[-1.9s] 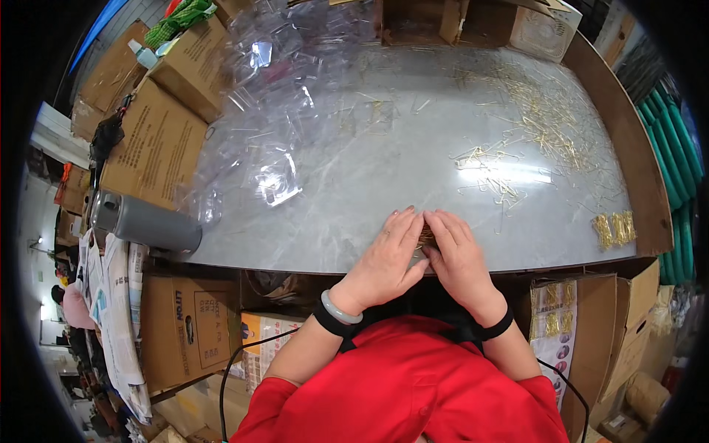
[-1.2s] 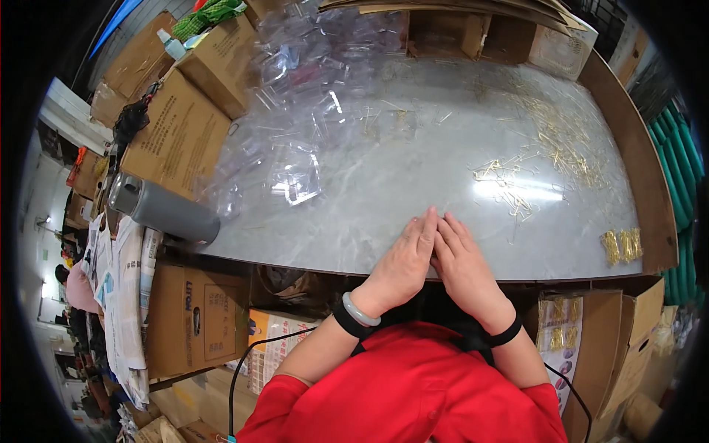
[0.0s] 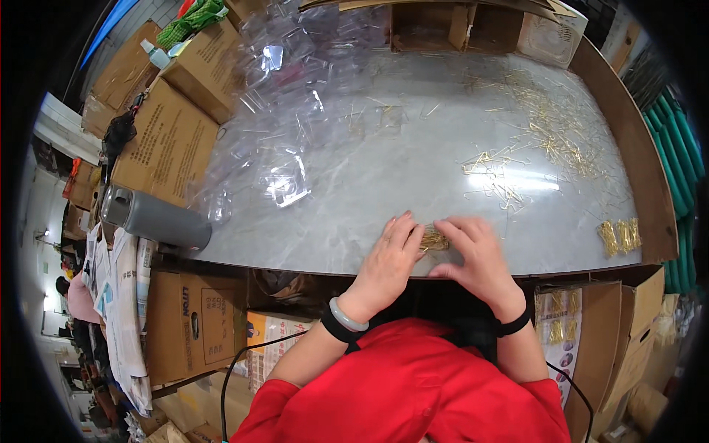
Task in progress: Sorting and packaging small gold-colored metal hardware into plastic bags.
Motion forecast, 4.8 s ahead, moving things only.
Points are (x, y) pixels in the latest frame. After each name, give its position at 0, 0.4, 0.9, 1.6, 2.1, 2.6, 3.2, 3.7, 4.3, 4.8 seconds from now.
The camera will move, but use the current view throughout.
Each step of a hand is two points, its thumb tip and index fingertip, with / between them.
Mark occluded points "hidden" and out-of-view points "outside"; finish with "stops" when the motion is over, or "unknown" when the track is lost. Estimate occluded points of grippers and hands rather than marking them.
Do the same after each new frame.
clear plastic blister tray: (286, 181) (286, 181) (286, 181) (310, 173) (343, 257) (397, 300) (392, 306) (407, 240) (424, 245) (422, 243)
bunch of gold metal pins: (433, 239) (418, 246) (396, 239) (396, 239) (396, 239) (395, 246) (380, 308) (400, 251) (417, 244) (416, 245)
left hand: (419, 254)/(423, 223) (412, 253)/(419, 222) (363, 239)/(362, 197) (293, 184)/(295, 188) (329, 248)/(334, 241) (378, 292)/(384, 284) (375, 280)/(399, 280) (405, 230)/(397, 210) (416, 259)/(412, 225) (416, 259)/(418, 227)
right hand: (438, 261)/(439, 225) (429, 257)/(424, 220) (435, 246)/(425, 227) (435, 244)/(427, 227) (440, 239)/(433, 219) (436, 250)/(423, 232) (419, 312)/(403, 294) (422, 249)/(411, 233) (450, 254)/(451, 235) (444, 233)/(442, 224)

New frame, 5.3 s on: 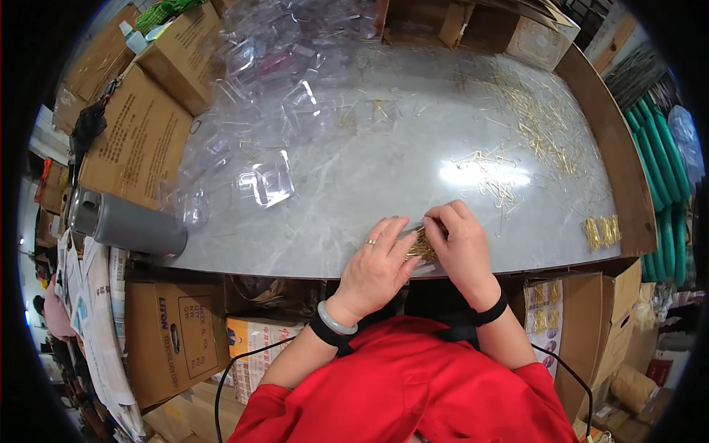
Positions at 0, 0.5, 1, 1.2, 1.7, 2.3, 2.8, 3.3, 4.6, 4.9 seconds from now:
clear plastic blister tray: (421, 245) (423, 248) (423, 250) (421, 253) (411, 256) (412, 251) (344, 217) stops
bunch of gold metal pins: (421, 246) (422, 249) (422, 252) (418, 254) (409, 258) (410, 251) (344, 217) stops
bunch of gold metal pins: (487, 177) (487, 177) (487, 177) (487, 177) (487, 177) (487, 177) (472, 184) (449, 208) (449, 208) (446, 203)
left hand: (412, 259)/(413, 233) (414, 261)/(414, 234) (414, 263)/(414, 233) (422, 271)/(411, 225) (421, 280)/(399, 222) (413, 275)/(397, 221) (394, 266)/(387, 224) (434, 260)/(414, 213) (427, 262)/(413, 216) (456, 259)/(417, 206)
right hand: (430, 223)/(431, 218) (433, 223)/(436, 221) (436, 221)/(438, 221) (440, 223)/(442, 223) (424, 251)/(432, 236) (458, 250)/(463, 206) (459, 219)/(457, 177) (430, 118)/(422, 96) (488, 243)/(494, 224) (466, 227)/(469, 219)

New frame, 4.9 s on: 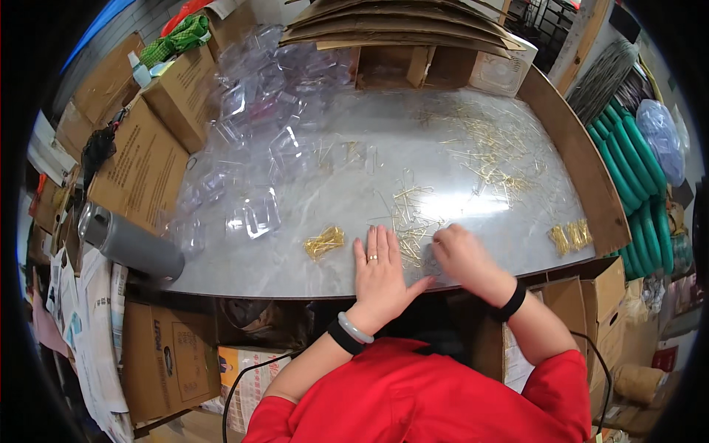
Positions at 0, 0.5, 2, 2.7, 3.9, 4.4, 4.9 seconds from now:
bunch of gold metal pins: (412, 225) (411, 224) (410, 247) (408, 254) (422, 260) (407, 256) (406, 251)
left hand: (428, 277)/(390, 232) (413, 272)/(406, 237) (414, 276)/(403, 237) (414, 276)/(400, 233) (412, 276)/(413, 240) (388, 278)/(397, 230) (386, 269)/(389, 229)
right hand: (435, 247)/(438, 240) (427, 218)/(437, 204) (426, 227)/(416, 222) (427, 261)/(408, 237) (425, 273)/(426, 224) (409, 270)/(410, 244) (406, 270)/(406, 240)

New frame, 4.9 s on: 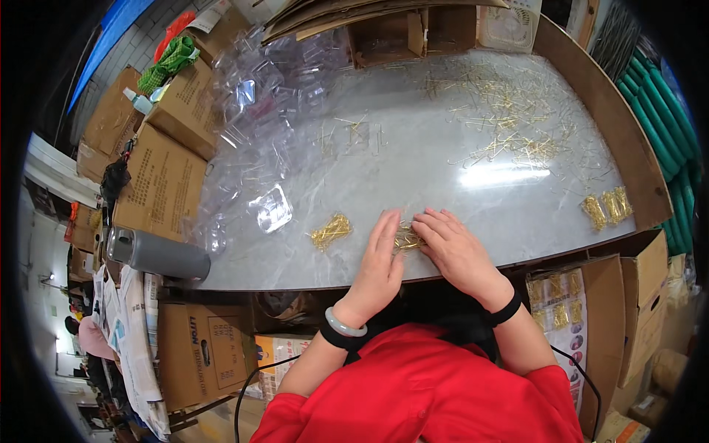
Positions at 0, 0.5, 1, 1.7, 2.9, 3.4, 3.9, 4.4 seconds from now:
bunch of gold metal pins: (408, 237) (418, 244) (414, 242) (436, 237) (442, 239) (425, 245) (415, 243) (417, 244)
left hand: (397, 255)/(395, 213) (408, 250)/(407, 207) (398, 257)/(400, 227) (431, 263)/(421, 214) (427, 254)/(436, 223) (418, 251)/(422, 211) (406, 268)/(395, 227) (407, 261)/(409, 218)
right hand: (420, 255)/(417, 222) (421, 255)/(417, 222) (421, 259)/(420, 226) (450, 252)/(440, 213) (456, 256)/(462, 212) (438, 255)/(427, 216) (437, 257)/(427, 229) (437, 256)/(426, 232)

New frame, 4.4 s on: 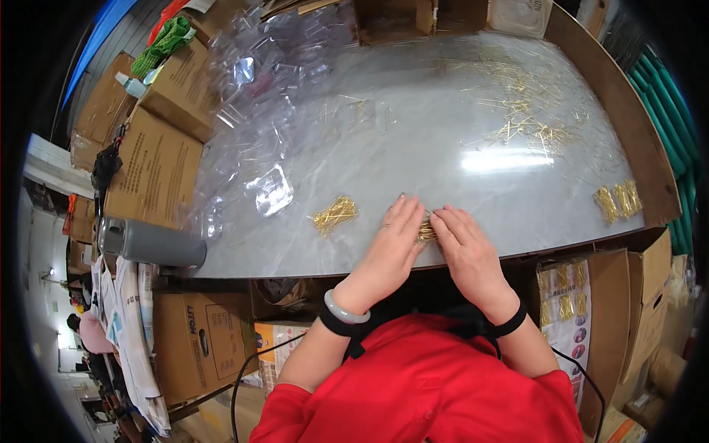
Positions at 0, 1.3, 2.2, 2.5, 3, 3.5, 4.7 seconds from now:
clear plastic blister tray: (335, 214) (405, 290) (404, 231) (406, 238) (424, 235) (424, 239) (430, 240)
bunch of gold metal pins: (335, 214) (405, 288) (403, 232) (406, 239) (424, 236) (424, 240) (430, 240)
bunch of gold metal pins: (427, 229) (399, 273) hidden hidden hidden hidden hidden
left hand: (416, 247)/(418, 201) (380, 290)/(383, 295) (393, 251)/(381, 218) (404, 262)/(391, 225) (419, 255)/(413, 219) (415, 258)/(411, 224) (415, 257)/(420, 224)
right hand: (447, 243)/(437, 216) (431, 274)/(413, 253) (430, 243)/(416, 219) (433, 245)/(416, 221) (439, 265)/(444, 221) (448, 240)/(452, 233) (447, 230)/(447, 199)

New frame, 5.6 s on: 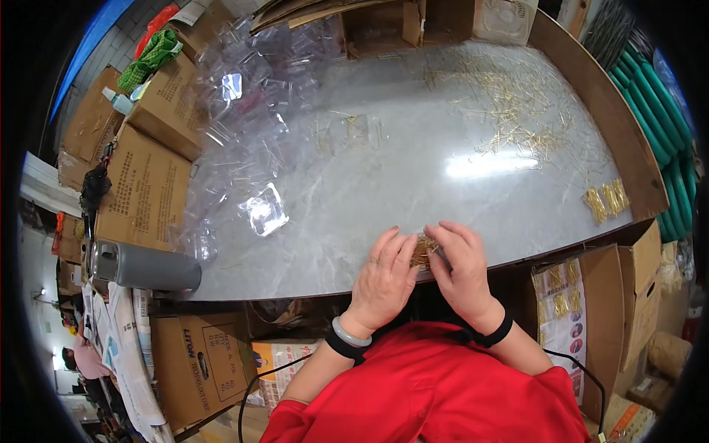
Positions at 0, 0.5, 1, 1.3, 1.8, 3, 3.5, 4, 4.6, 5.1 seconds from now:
clear plastic blister tray: (422, 251) (423, 250) (416, 250) (398, 255) hidden (422, 240) (420, 243) stops
bunch of gold metal pins: (422, 251) (421, 251) (416, 251) (398, 255) hidden (421, 239) (420, 243) stops
left hand: (411, 268)/(414, 235) (411, 267)/(413, 235) (408, 267)/(408, 242) (390, 267)/(387, 242) (396, 259)/(395, 234) (423, 259)/(402, 222) (418, 258)/(408, 225) (415, 256)/(411, 230) (418, 258)/(411, 233) (421, 260)/(408, 234)
right hand: (429, 258)/(430, 226) (429, 258)/(436, 227) (428, 258)/(424, 235) (410, 248)/(407, 228) (394, 238)/(392, 213) (451, 249)/(454, 236) (440, 244)/(441, 231) (435, 251)/(428, 228) (441, 248)/(440, 233) (439, 242)/(433, 226)

